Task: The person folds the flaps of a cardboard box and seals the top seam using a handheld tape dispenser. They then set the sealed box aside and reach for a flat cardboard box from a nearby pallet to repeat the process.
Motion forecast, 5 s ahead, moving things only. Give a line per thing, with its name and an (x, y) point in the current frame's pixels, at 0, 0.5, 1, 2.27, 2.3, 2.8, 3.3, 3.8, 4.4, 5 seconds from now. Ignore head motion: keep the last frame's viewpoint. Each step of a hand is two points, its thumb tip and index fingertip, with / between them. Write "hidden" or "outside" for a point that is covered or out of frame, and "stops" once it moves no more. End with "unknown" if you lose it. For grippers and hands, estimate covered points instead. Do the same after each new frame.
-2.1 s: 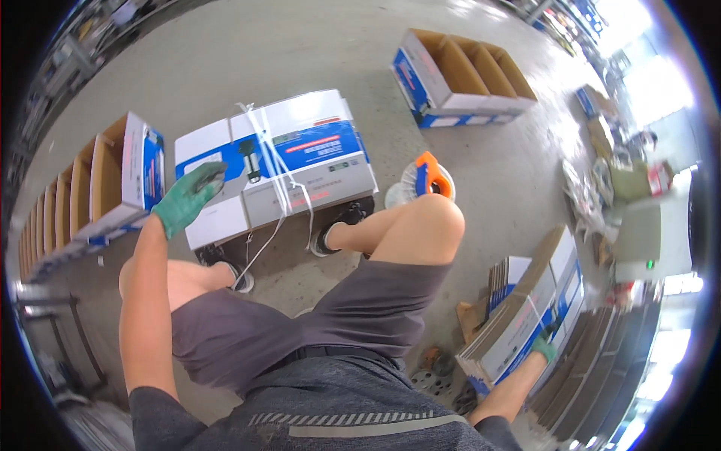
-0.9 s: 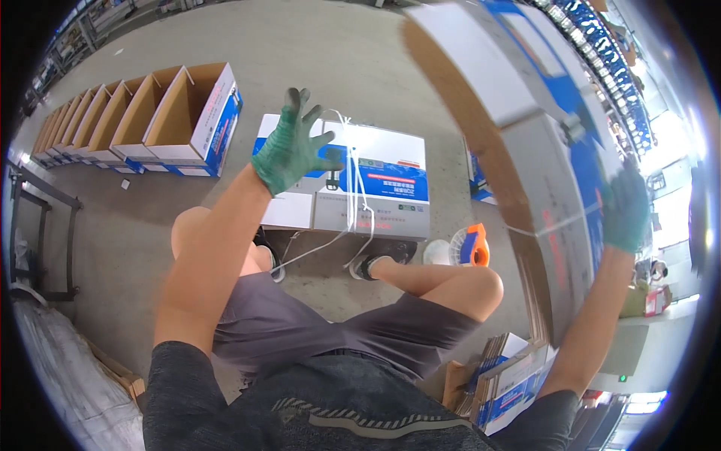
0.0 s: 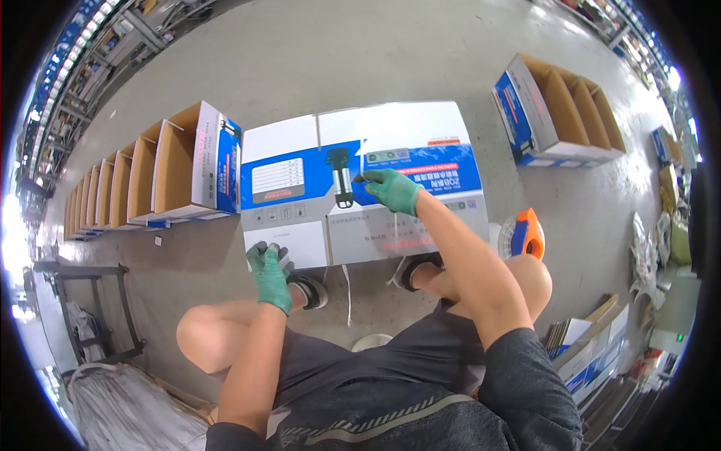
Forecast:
orange and blue tape dispenser: (526, 235) (526, 235) (526, 235) (523, 205) (521, 197) (372, 164) (412, 170) (469, 157) (549, 207) (525, 245)
white binding strap: (364, 169) (355, 189) (376, 187) (380, 184) (382, 181) (387, 187) (383, 191) (379, 241) (369, 282) (369, 282)
left hand: (279, 245)/(270, 242) (355, 202)/(360, 201) (384, 196)/(392, 192) (384, 195)/(389, 184) (386, 195)/(391, 184) (384, 195)/(391, 194) (379, 198)/(386, 203) (388, 224)/(392, 231) (353, 241)/(362, 221) (253, 188)/(249, 190)
right hand: (370, 188)/(362, 183) (366, 209)/(368, 188) (364, 281)/(354, 269) (521, 222)/(522, 201) (520, 216)/(521, 194) (399, 173)/(387, 156) (436, 179)/(419, 156) (496, 173)/(486, 151) (548, 217)/(547, 204) (519, 188)/(519, 179)

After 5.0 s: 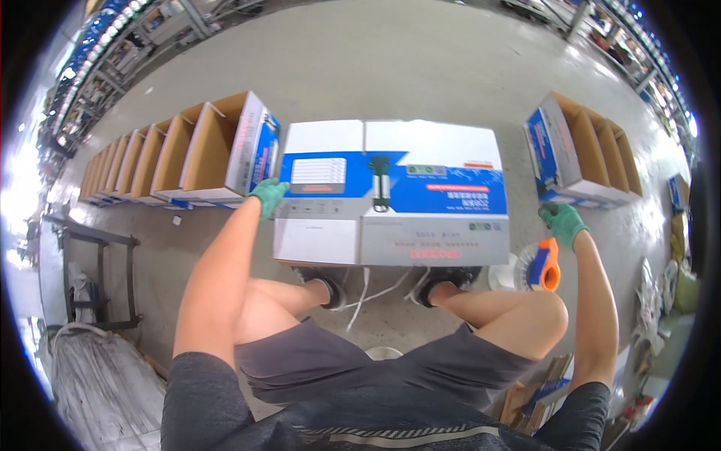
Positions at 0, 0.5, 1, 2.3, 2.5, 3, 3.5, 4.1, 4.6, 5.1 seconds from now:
white and blue cardboard box: (390, 192) (403, 173) (377, 162) (375, 147) (376, 145) (393, 137) (397, 154) (402, 163) (402, 169) (426, 169)
orange and blue tape dispenser: (544, 266) (544, 266) (544, 266) (544, 266) (544, 266) (544, 266) (544, 266) (544, 266) (544, 266) (576, 250)
left hand: (288, 182)/(282, 184) (291, 149)/(289, 158) (203, 118)/(202, 117) (328, 120)/(265, 73) (317, 121)/(262, 76) (311, 159)/(275, 102) (294, 127)/(298, 108) (295, 138)/(302, 123) (283, 138)/(286, 120) (289, 145)/(291, 125)
right hand: (540, 216)/(541, 208) (511, 200)/(508, 213) (561, 188)/(554, 167) (488, 206)/(468, 194) (479, 207)/(486, 186) (467, 61)/(469, 28) (494, 137)/(480, 119) (493, 142)/(484, 121) (590, 198)/(596, 181) (556, 240)/(567, 227)

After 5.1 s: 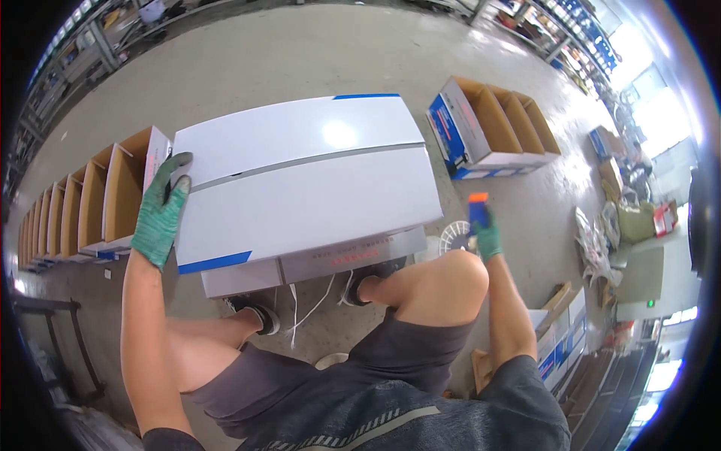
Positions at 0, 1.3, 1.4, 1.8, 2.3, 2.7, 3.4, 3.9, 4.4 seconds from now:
white and blue cardboard box: (304, 180) (265, 189) (265, 189) (265, 189) (277, 179) (272, 187) (297, 178) (300, 182) (308, 181)
orange and blue tape dispenser: (480, 214) (323, 132) (323, 131) (296, 128) (262, 143) (270, 143) (455, 139) (428, 140) (402, 184)
left hand: (171, 189)/(170, 168) (266, 136)/(298, 147) (271, 138)/(296, 143) (154, 162)/(158, 169) (168, 202)/(171, 200) (207, 207)/(183, 138) (211, 233)/(221, 171) (408, 174)/(411, 147) (406, 168)/(388, 163)
right hand: (458, 210)/(467, 195) (348, 113)/(338, 114) (346, 112)/(336, 113) (312, 120)/(313, 117) (274, 133)/(291, 125) (271, 136)/(295, 139) (459, 139)/(462, 126) (424, 161)/(428, 143) (415, 192)/(415, 178)

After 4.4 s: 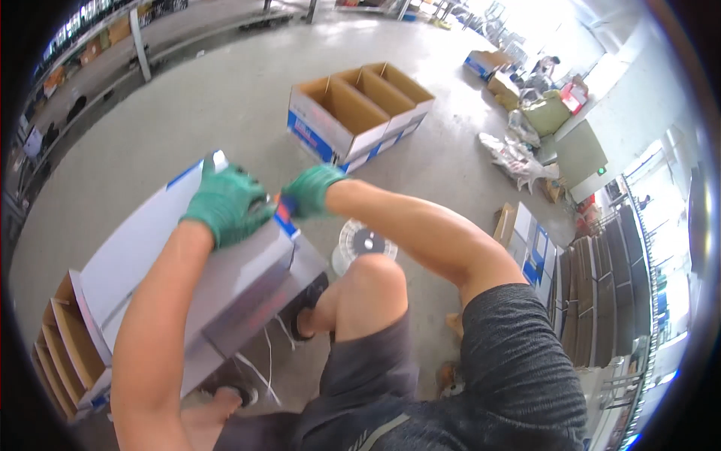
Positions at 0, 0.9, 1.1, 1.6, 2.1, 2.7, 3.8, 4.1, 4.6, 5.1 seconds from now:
white and blue cardboard box: (191, 259) (185, 261) (180, 255) (194, 203) (279, 102) (272, 141) stops
white and blue cardboard box: (259, 307) (259, 307) (259, 307) (259, 307) (259, 307) (259, 307) (211, 282) (205, 282) (129, 255) (118, 307)
orange and blue tape dispenser: (286, 214) (375, 236) stops
left hand: (268, 205)/(253, 207) (105, 303)/(91, 291) (88, 308)/(98, 295) (87, 299)/(87, 268) (119, 245)/(93, 211) (165, 307)/(151, 270) (147, 337)/(138, 336) (135, 322)/(136, 327) (58, 333)/(63, 321) (43, 338)/(43, 335)
right hand: (302, 215)/(300, 201) (250, 194)/(259, 176) (236, 199)/(242, 178) (346, 141)/(296, 168) (372, 155)/(364, 148) (313, 181)/(300, 158) (295, 216)/(303, 212) (299, 212)/(307, 212) (290, 159)/(293, 145) (237, 164)/(244, 160)

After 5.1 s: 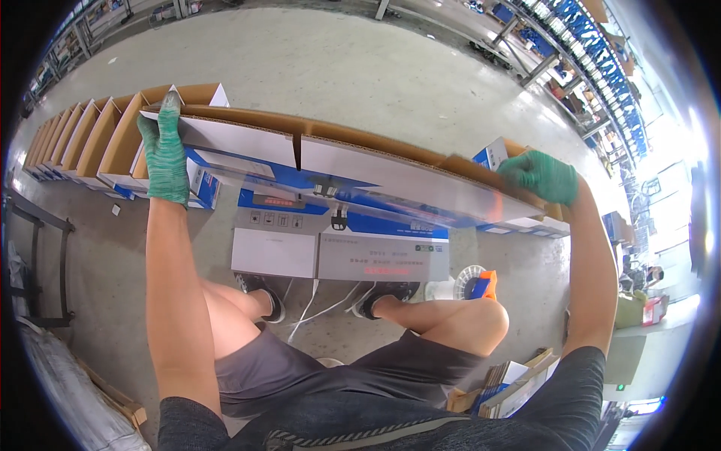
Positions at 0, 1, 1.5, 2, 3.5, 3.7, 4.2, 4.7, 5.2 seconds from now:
white and blue cardboard box: (344, 169) (354, 147) (360, 153) (367, 177) (377, 192) (382, 186) (369, 185) stops
orange and blue tape dispenser: (483, 286) (483, 286) (483, 286) (483, 286) (484, 285) (512, 262) (424, 152) (426, 155) (428, 158)
left hand: (170, 97)/(157, 97) (300, 130)/(256, 73) (304, 161)/(266, 104) (295, 145)/(294, 121) (268, 137)/(272, 116) (277, 144)/(283, 122) (286, 144)/(290, 122) (289, 135)/(283, 114) (374, 142)/(385, 155)
right hand: (503, 176)/(497, 174) (443, 213)/(439, 189) (437, 89)/(440, 63) (450, 169)/(442, 150) (466, 293)/(478, 284) (502, 266)/(509, 255) (433, 136)/(416, 129) (444, 141)/(427, 142) (442, 141)/(425, 141)

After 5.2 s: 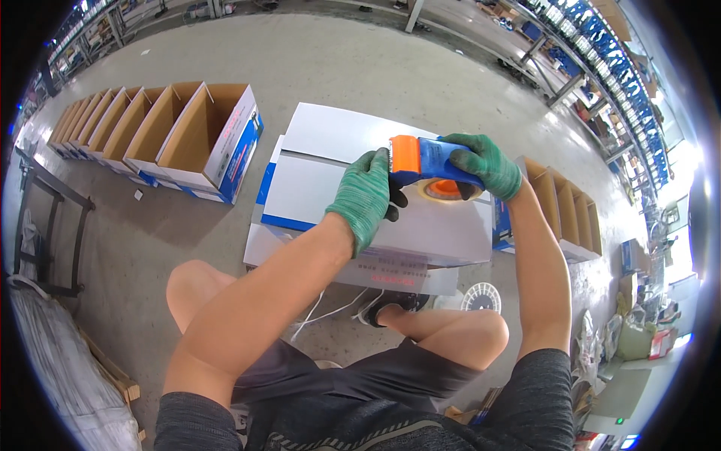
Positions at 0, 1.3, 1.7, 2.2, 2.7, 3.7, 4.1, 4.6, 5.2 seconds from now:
white and blue cardboard box: (381, 186) (381, 189) (384, 190) (390, 191) (379, 194) (370, 183) (420, 126) (430, 140) (494, 199)
orange and blue tape dispenser: (435, 165) (402, 156) (520, 188) (520, 213) (491, 228) (494, 282) (494, 300) stops
left hand: (387, 147)/(398, 162) (298, 159)/(286, 118) (321, 200)/(347, 143) (330, 207)/(359, 162) (487, 228)/(489, 208) (284, 143)/(271, 128) (244, 93)/(290, 93) (331, 130)/(326, 89) (347, 183)/(352, 151)
right hand: (453, 151)/(439, 151) (405, 149)/(411, 156) (529, 186)/(526, 182) (510, 212)/(514, 204) (484, 238)/(485, 225) (478, 195)/(472, 193) (558, 230)/(528, 209) (527, 248)/(521, 233) (496, 240)/(513, 235)

